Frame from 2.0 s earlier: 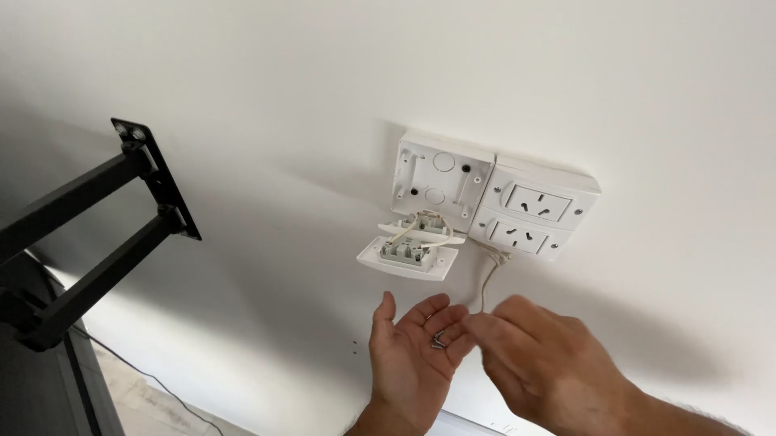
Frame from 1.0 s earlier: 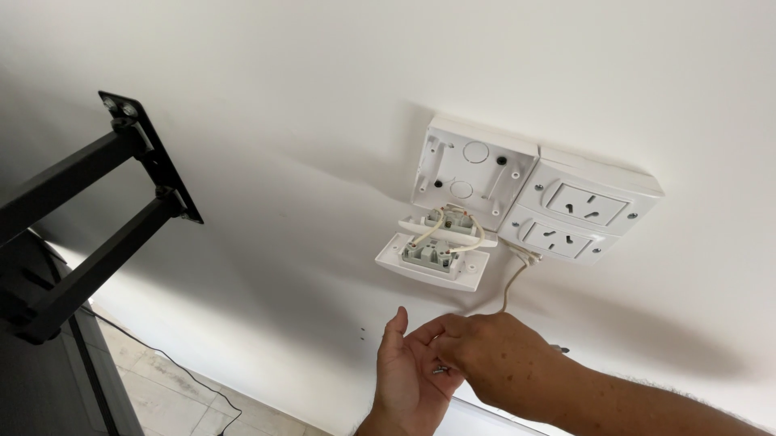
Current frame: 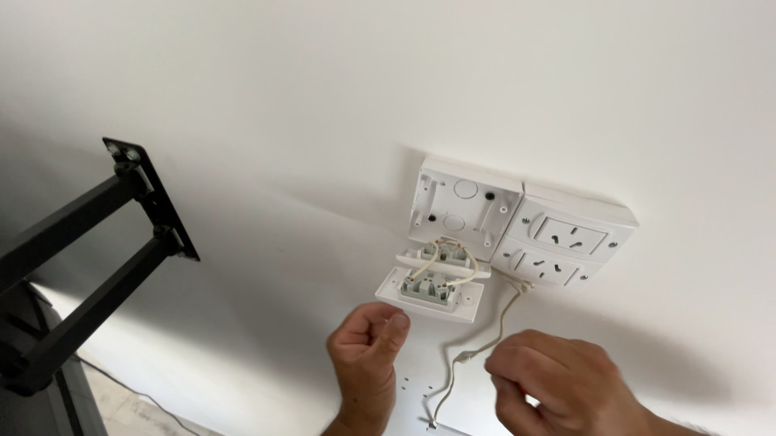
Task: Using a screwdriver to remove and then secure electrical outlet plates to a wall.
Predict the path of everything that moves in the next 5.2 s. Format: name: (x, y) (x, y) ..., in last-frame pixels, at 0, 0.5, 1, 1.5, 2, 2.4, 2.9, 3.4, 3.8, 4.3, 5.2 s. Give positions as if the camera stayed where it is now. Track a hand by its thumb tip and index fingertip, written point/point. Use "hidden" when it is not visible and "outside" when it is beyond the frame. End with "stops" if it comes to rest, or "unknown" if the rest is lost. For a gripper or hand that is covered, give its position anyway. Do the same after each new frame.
white outlet plate: (429, 293) (441, 272) (461, 216) (459, 204) stops
left hand: (404, 316)/(402, 318) (408, 273)/(394, 251) (427, 215)/(409, 214) (421, 196)/(405, 200) (419, 196)/(403, 200) (418, 193)/(399, 203) (422, 196)/(399, 207) (422, 197)/(400, 209) (424, 198)/(402, 209) (423, 197)/(402, 209) (412, 211)/(443, 207)
right hand: (513, 359)/(499, 373) (495, 318)/(491, 322) (551, 242)/(540, 240) (552, 216)/(534, 211) (557, 216)/(544, 210) (529, 219)/(514, 213) (513, 219)/(499, 208) (513, 224)/(498, 212) (514, 223)/(504, 217) (516, 220)/(517, 231) (524, 220)/(508, 232)

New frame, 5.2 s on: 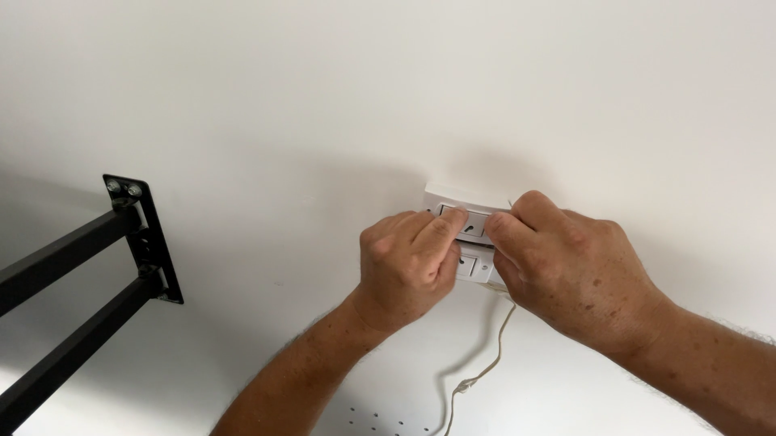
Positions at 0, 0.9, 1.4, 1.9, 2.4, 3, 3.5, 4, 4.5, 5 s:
white outlet plate: (467, 222) (472, 215) (474, 218) stops
orange and black screwdriver: hidden (578, 231) (536, 325) (513, 313) (513, 305) (526, 309) (519, 308) (517, 292) stops
left hand: (429, 224)/(458, 217) (487, 218)/(451, 255) (499, 221)/(464, 243) (491, 219)/(472, 233) (490, 220)/(474, 226) (490, 221)/(474, 227) (498, 228)/(471, 228) (497, 230)/(473, 229) (499, 229)/(472, 226) (492, 223)/(469, 232)
right hand: (524, 230)/(512, 240) (575, 258)/(547, 199) (500, 402)/(503, 348) (480, 367)/(480, 363) (479, 359)/(480, 355) (493, 331)/(484, 335) (486, 294)/(473, 300) (485, 301)/(465, 297) (523, 283)/(469, 295) (510, 263)/(480, 289)

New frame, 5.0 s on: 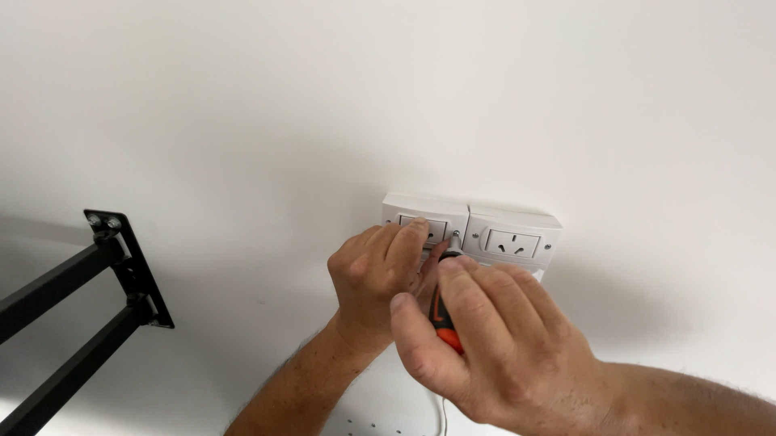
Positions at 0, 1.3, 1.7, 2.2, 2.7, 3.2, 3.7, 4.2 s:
orange and black screwdriver: (446, 303) (443, 308) (449, 300) (463, 298) (462, 294) (467, 284) stops
left hand: (436, 231)/(417, 241) (437, 233)/(420, 244) (421, 231)/(426, 234) (420, 232)/(428, 232) (415, 236)/(423, 231) (402, 236)/(417, 237) (402, 235)/(416, 235) (411, 232)/(422, 232)
right hand: (439, 272)/(406, 301) (432, 304)/(417, 305) (408, 317)/(400, 326) (448, 290)/(432, 305) (435, 328)/(464, 305) (480, 291)/(458, 292) (441, 294)/(458, 294) (447, 305)/(456, 299)

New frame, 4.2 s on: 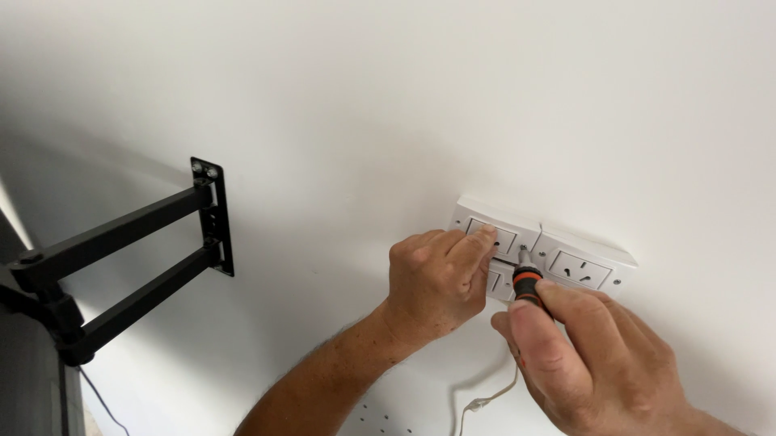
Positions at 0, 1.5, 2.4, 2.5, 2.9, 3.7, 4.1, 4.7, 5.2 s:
white outlet plate: (491, 236) (489, 236) (489, 236) (489, 236) (489, 236) (459, 242) (463, 241) (460, 239) (457, 237)
bunch of small screws: hidden (381, 366) (397, 380) hidden hidden hidden hidden hidden hidden
left hand: (477, 237)/(489, 239) (321, 341)/(385, 326) (367, 343)/(398, 353) (377, 341)/(386, 372) (424, 302)/(415, 316) (450, 234)/(452, 239) (448, 236)/(452, 234) (449, 235)/(448, 243) (448, 235)/(445, 241)
right hand: (506, 313)/(521, 307) (396, 369)/(385, 357) (410, 362)/(407, 363) (415, 366)/(416, 360) (511, 261)/(512, 262) (485, 221)/(489, 235) (480, 216)/(483, 230) (489, 235)/(477, 237) (481, 237)/(474, 242)

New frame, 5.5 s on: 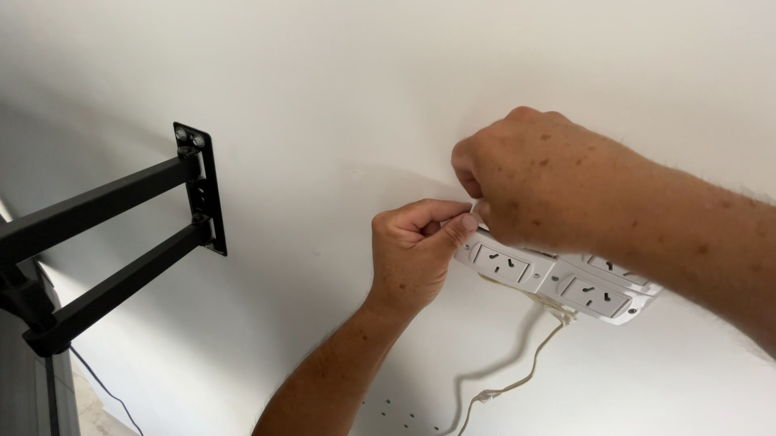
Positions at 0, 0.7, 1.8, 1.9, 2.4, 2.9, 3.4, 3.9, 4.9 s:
white outlet plate: (481, 218) (512, 225) (526, 222) (528, 222) (531, 222) (530, 222) (533, 223) (533, 221) (494, 226)
orange and black screwdriver: hidden (635, 257) (477, 295) (478, 289) (475, 270) (475, 269) (485, 263) (511, 253) (477, 241)
left hand: (474, 217)/(474, 217) (487, 209)/(473, 220) (481, 212)/(478, 221) (482, 212)/(480, 220) (485, 209)/(485, 219) (483, 211)/(486, 218) (483, 211)/(484, 221) (482, 210)/(486, 217) (385, 237)/(375, 247)
right hand: (487, 211)/(500, 215) (481, 216)/(499, 179) (414, 391)/(401, 364) (429, 362)/(413, 354) (436, 348)/(406, 337) (428, 331)/(407, 332) (433, 298)/(423, 307) (482, 301)/(473, 324) (443, 260)/(422, 265)

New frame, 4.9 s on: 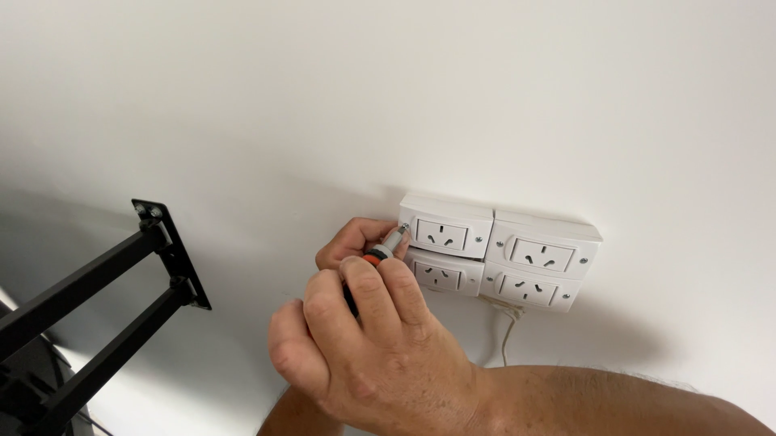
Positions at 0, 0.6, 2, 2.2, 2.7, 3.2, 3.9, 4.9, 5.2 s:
orange and black screwdriver: (360, 276) (351, 281) (355, 299) (364, 299) (368, 296) (367, 282) (358, 305) (346, 297) (349, 305)
small metal screw: (405, 226) (404, 226) (397, 230) (400, 231) (398, 232) (398, 232) (400, 234) (393, 239) (393, 239)
left hand: (344, 265)/(337, 277) (367, 254)/(345, 277) (388, 263)/(373, 269) (393, 271)/(380, 271) (393, 271)/(375, 275) (398, 238)/(363, 268) (295, 335)/(332, 363) (351, 320)/(307, 377) (357, 334)/(314, 355)
right hand: (331, 301)/(304, 313) (337, 296)/(300, 309) (361, 304)/(324, 322) (351, 325)/(316, 325) (373, 299)/(345, 324) (350, 317)/(325, 319) (365, 307)/(341, 297) (371, 272)/(348, 331) (368, 287)/(332, 313)

